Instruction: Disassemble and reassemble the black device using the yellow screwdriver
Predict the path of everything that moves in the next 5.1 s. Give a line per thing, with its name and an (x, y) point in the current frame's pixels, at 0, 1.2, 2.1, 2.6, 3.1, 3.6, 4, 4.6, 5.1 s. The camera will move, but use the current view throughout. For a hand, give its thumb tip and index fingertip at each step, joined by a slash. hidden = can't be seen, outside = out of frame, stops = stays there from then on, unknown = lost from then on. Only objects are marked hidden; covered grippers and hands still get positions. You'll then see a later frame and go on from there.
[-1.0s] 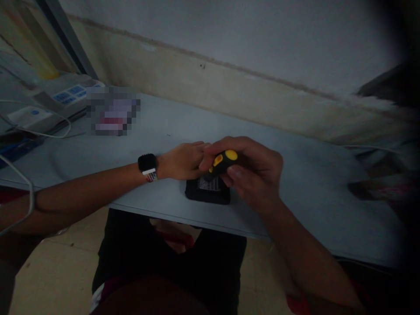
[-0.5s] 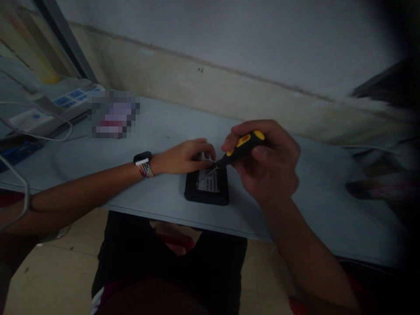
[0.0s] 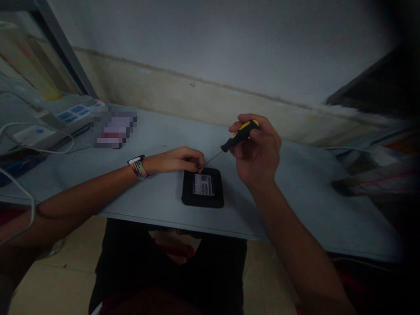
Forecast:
yellow and black screwdriver: (235, 140) (243, 137) (244, 137) (244, 137) (252, 153) (240, 170) (245, 172) (238, 181) (240, 181)
small screw: (201, 170) (165, 147) stops
left hand: (200, 171)/(198, 172) (161, 145)/(162, 149) (161, 145)/(161, 147) (162, 145)/(155, 143) (204, 166)/(209, 167) (216, 181)/(219, 183) (213, 179)/(222, 182) (216, 185)/(220, 182) (216, 187)/(219, 183)
right hand: (252, 123)/(240, 120) (259, 120)/(251, 114) (262, 119)/(252, 115) (264, 120)/(251, 115) (263, 135)/(246, 130) (241, 171)/(228, 159) (249, 174)/(237, 163) (243, 182)/(243, 172) (243, 182)/(246, 173)

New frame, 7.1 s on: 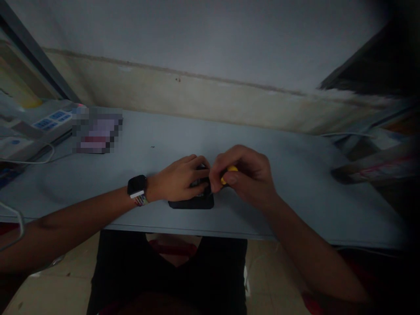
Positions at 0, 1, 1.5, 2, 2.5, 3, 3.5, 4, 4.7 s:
yellow and black screwdriver: (226, 178) (227, 182) (226, 183) (226, 185) (233, 184) (229, 183) (224, 184) (220, 184) (228, 183)
right hand: (222, 179)/(219, 170) (216, 194)/(224, 172) (237, 172)/(219, 180) (235, 184)/(228, 173) (227, 195)/(235, 174) (230, 193)/(226, 175) (234, 181)/(214, 173) (220, 195)/(219, 174) (216, 199)/(224, 178)

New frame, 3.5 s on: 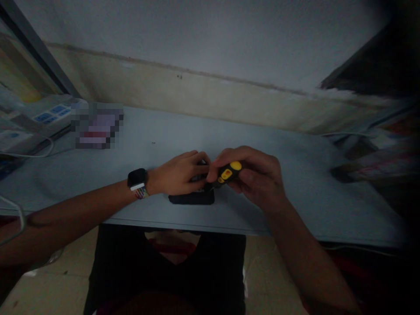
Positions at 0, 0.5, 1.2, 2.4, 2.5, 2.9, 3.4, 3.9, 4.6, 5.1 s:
yellow and black screwdriver: (224, 176) (221, 177) (228, 174) (235, 172) (238, 171) (248, 161) (250, 157) (254, 152) stops
small screw: hidden hidden hidden hidden hidden (207, 184) (204, 180) (156, 143) stops
left hand: (207, 181)/(210, 179) (208, 184)/(209, 179) (209, 184)/(209, 180) (207, 181)/(212, 177) (208, 181)/(213, 176) (204, 183)/(211, 182) (203, 182)/(205, 182) (155, 142)/(154, 143) (149, 143)/(149, 145) (150, 141)/(150, 144)
right hand: (235, 173)/(215, 166) (221, 186)/(220, 166) (217, 190)/(225, 170) (244, 173)/(227, 156) (249, 173)/(232, 157) (265, 153)/(253, 143) (267, 147)/(258, 139) (273, 139)/(267, 131) (269, 140)/(261, 130) (270, 140)/(264, 132)

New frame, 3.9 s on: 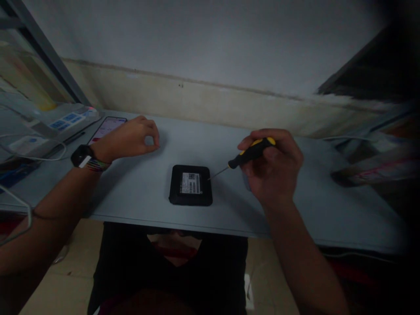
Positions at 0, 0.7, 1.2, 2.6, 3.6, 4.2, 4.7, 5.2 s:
yellow and black screwdriver: (245, 156) (245, 157) (244, 157) (244, 158) (241, 158) (241, 158) (242, 157) (226, 162)
left hand: (158, 146)/(156, 147) (152, 147)/(152, 149) (153, 145)/(153, 149) (153, 147)/(154, 146) (152, 146)/(152, 146) (155, 148)/(155, 146) (156, 147)/(155, 147) (180, 182)/(186, 164)
right hand: (261, 144)/(255, 137) (257, 145)/(251, 136) (258, 145)/(253, 137) (257, 146)/(250, 138) (253, 147)/(247, 141) (255, 147)/(245, 141) (254, 144)/(245, 140) (216, 146)/(217, 145)

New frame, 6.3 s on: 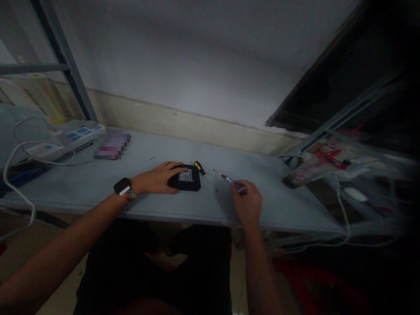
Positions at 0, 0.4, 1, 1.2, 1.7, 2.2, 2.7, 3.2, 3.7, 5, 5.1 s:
purple and red screwdriver: (234, 184) (219, 195) (195, 195) (187, 197) (173, 194) (175, 193) (177, 192) (175, 190) (179, 198) (191, 202) (191, 202)
right hand: (233, 184)/(234, 185) (226, 192)/(225, 190) (196, 197)/(195, 188) (183, 202)/(176, 191) (168, 207)/(161, 208) (167, 198)/(160, 201) (176, 204)/(168, 199) (173, 200)/(166, 200) (179, 217)/(176, 200) (198, 222)/(192, 202) (198, 222)/(192, 201)

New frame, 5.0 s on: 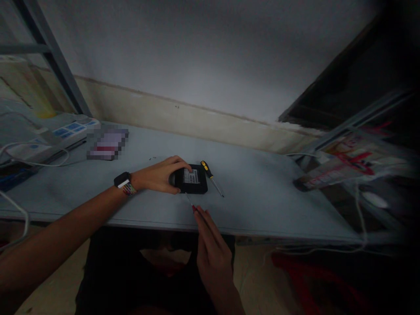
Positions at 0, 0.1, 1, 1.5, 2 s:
purple and red screwdriver: (196, 211) (195, 210) (195, 207) (200, 207) (205, 210)
right hand: (204, 233)/(197, 212) (204, 233)/(197, 212) (201, 227)/(196, 204) (206, 228)/(202, 206) (212, 230)/(207, 209)

